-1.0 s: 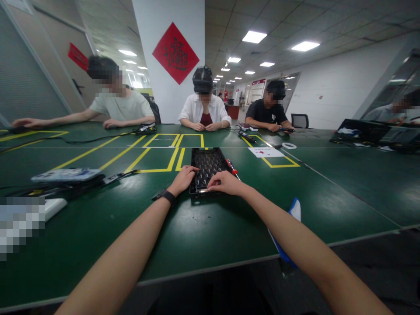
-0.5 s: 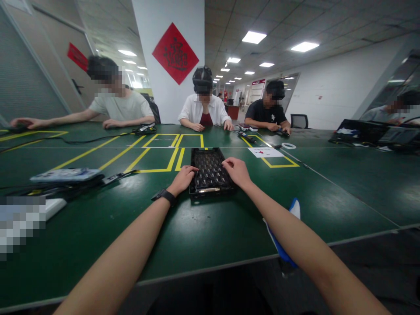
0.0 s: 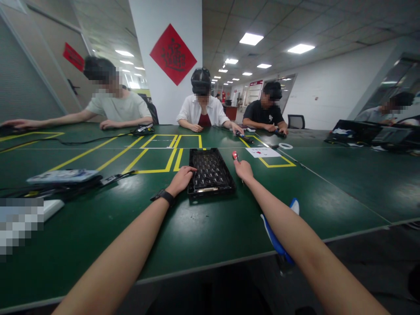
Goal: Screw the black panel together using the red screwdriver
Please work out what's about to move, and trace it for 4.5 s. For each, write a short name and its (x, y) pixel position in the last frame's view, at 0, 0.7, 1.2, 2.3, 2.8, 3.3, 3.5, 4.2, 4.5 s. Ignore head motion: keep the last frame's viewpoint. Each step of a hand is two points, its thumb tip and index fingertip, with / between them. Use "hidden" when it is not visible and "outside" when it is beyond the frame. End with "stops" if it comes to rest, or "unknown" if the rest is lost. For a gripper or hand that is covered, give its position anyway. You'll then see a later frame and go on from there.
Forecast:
red and black screwdriver: (235, 157) (238, 155) (236, 156) (225, 161) (226, 161) (226, 160) (226, 160) (232, 159) (232, 159)
left hand: (191, 173)/(197, 171) (190, 173)/(197, 171) (191, 174)/(197, 171) (194, 170)/(201, 182) (193, 167)/(200, 182) (193, 168)/(200, 183) (195, 169)/(200, 184) (206, 181)/(206, 176) (206, 181)/(206, 176)
right hand: (235, 160)/(237, 166) (232, 155)/(232, 158) (230, 157)/(231, 157) (222, 159)/(223, 163) (223, 160)/(223, 163) (222, 162)/(222, 163) (222, 163)/(221, 163) (229, 158)/(228, 160) (229, 158)/(228, 160)

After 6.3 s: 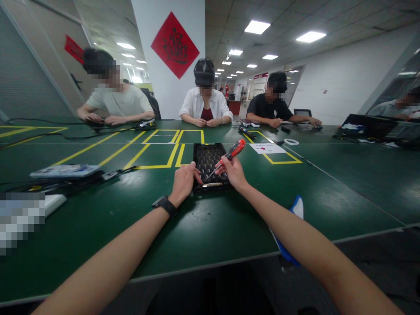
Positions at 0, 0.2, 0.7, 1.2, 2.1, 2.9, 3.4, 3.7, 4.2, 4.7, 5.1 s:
red and black screwdriver: (228, 157) (228, 156) (231, 155) (230, 154) (232, 153) (230, 153) (226, 151) (226, 151) (223, 150) stops
left hand: (193, 163)/(202, 181) (193, 163)/(202, 182) (192, 163)/(199, 171) (194, 173)/(197, 171) (196, 173)/(202, 168) (212, 179)/(208, 178) (211, 177)/(211, 177) stops
right hand: (224, 157)/(224, 159) (224, 156)/(224, 159) (227, 154)/(227, 158) (228, 153)/(227, 152) (229, 152)/(229, 152) (226, 155)/(225, 153) (225, 154)/(221, 152) (225, 152)/(222, 153) (222, 154)/(224, 153) (223, 153)/(219, 151) (220, 155)/(216, 153)

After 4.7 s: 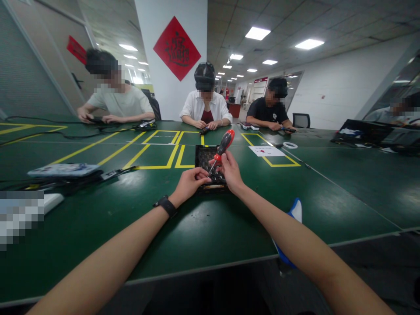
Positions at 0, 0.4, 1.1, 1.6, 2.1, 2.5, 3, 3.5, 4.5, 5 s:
red and black screwdriver: (221, 151) (221, 150) (225, 152) (230, 155) (225, 153) (227, 153) (224, 151) (226, 151) stops
right hand: (224, 155)/(219, 153) (220, 157)/(216, 155) (220, 158)/(220, 152) (226, 156)/(225, 153) (219, 161)/(225, 153) (220, 160)/(228, 154) (222, 158)/(221, 154) (221, 158)/(226, 155) (223, 158)/(225, 154) (223, 158)/(222, 151)

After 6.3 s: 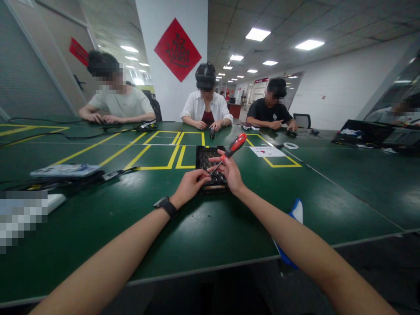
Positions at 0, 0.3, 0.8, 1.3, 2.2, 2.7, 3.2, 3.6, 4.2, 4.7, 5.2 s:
red and black screwdriver: (229, 152) (228, 150) (227, 151) (226, 152) (229, 153) (226, 153) (226, 152) (225, 153) (225, 152) stops

